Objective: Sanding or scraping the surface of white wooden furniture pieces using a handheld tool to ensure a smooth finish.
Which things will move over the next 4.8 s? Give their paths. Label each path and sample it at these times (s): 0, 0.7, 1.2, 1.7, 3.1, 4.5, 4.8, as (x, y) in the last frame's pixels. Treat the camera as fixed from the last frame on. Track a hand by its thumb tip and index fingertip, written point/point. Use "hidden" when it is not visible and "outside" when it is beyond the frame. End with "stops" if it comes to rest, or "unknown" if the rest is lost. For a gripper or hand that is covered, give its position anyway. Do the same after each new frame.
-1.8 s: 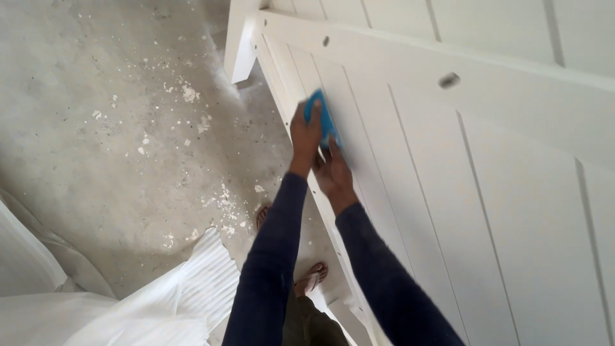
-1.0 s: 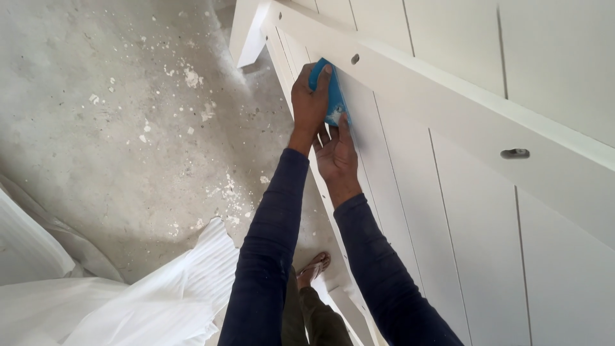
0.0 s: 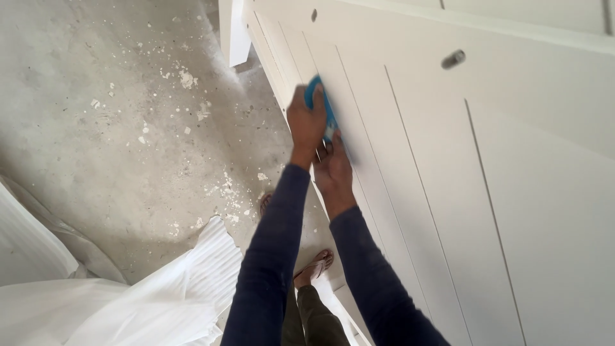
blue plastic scraper with white smears: (325, 108) (400, 284) outside (399, 272) (312, 43) (418, 298) (421, 313)
left hand: (319, 87)/(318, 97) (403, 278)/(398, 281) outside (402, 260)/(397, 263) (307, 14)/(311, 23) (423, 291)/(417, 293) (429, 315)/(422, 310)
right hand: (338, 134)/(328, 130) (409, 301)/(403, 295) outside (408, 284)/(398, 276) (325, 63)/(318, 64) (427, 312)/(414, 300) (420, 326)/(415, 316)

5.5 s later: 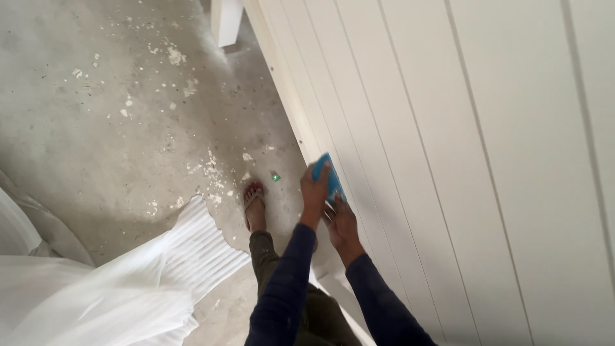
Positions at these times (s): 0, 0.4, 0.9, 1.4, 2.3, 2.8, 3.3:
blue plastic scraper with white smears: (330, 179) (295, 72) (291, 22) (294, 22) (328, 140) (379, 298) (400, 301)
left hand: (328, 163)/(328, 166) (289, 51)/(290, 55) outside/(287, 7) outside/(289, 15) (326, 123)/(325, 135) (379, 285)/(381, 293) (406, 310)/(397, 299)
right hand: (338, 195)/(332, 193) (302, 99)/(293, 100) (315, 154)/(314, 154) (318, 248)/(313, 251) (317, 279)/(314, 285) outside outside

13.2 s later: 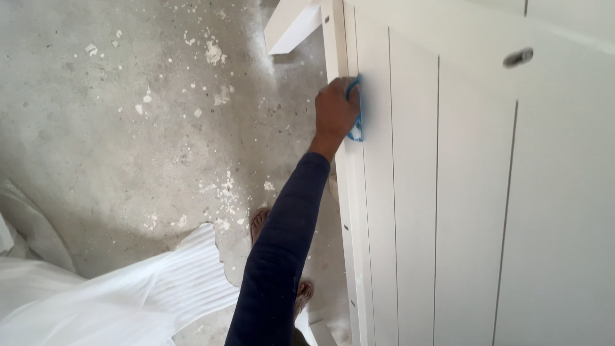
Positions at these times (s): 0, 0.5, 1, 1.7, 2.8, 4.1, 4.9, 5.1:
blue plastic scraper with white smears: (357, 110) (350, 193) (356, 289) (359, 319) outside outside outside outside
left hand: (356, 85)/(354, 83) (347, 184)/(344, 178) (357, 285)/(354, 282) (364, 328)/(360, 321) outside outside outside outside

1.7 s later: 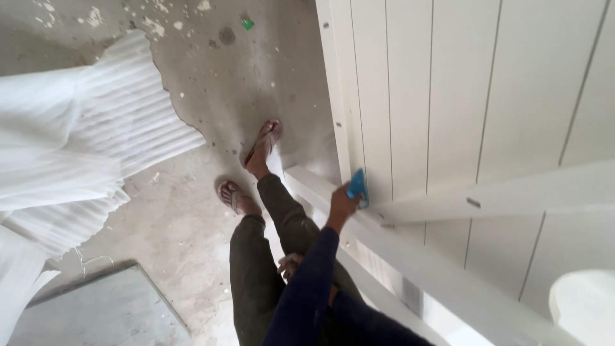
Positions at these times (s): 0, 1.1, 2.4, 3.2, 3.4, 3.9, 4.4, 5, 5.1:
blue plastic scraper with white smears: (358, 187) (378, 285) outside outside outside outside outside outside outside
left hand: (362, 195)/(359, 190) (388, 277)/(386, 268) outside outside outside outside outside outside outside
right hand: (290, 268)/(283, 268) (345, 327)/(340, 315) outside outside outside outside outside outside outside

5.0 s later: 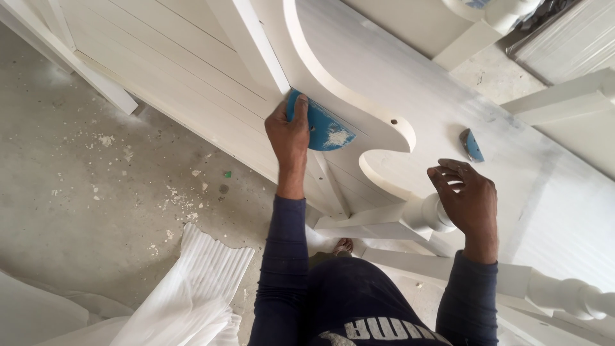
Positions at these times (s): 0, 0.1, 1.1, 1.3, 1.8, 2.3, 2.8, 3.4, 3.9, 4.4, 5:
blue plastic scraper with white smears: (321, 125) (323, 136) (334, 161) (331, 160) (370, 190) (343, 184) (342, 178) (344, 181) (382, 219) (352, 206) (342, 180)
left hand: (300, 96)/(304, 121) (310, 103)/(313, 123) (317, 138)/(323, 156) (313, 136)/(321, 155) (355, 164)/(358, 167) (331, 165)/(334, 178) (326, 160)/(333, 174) (332, 162)/(337, 177) (386, 201)/(386, 210) (353, 182)/(355, 180) (324, 160)/(331, 173)

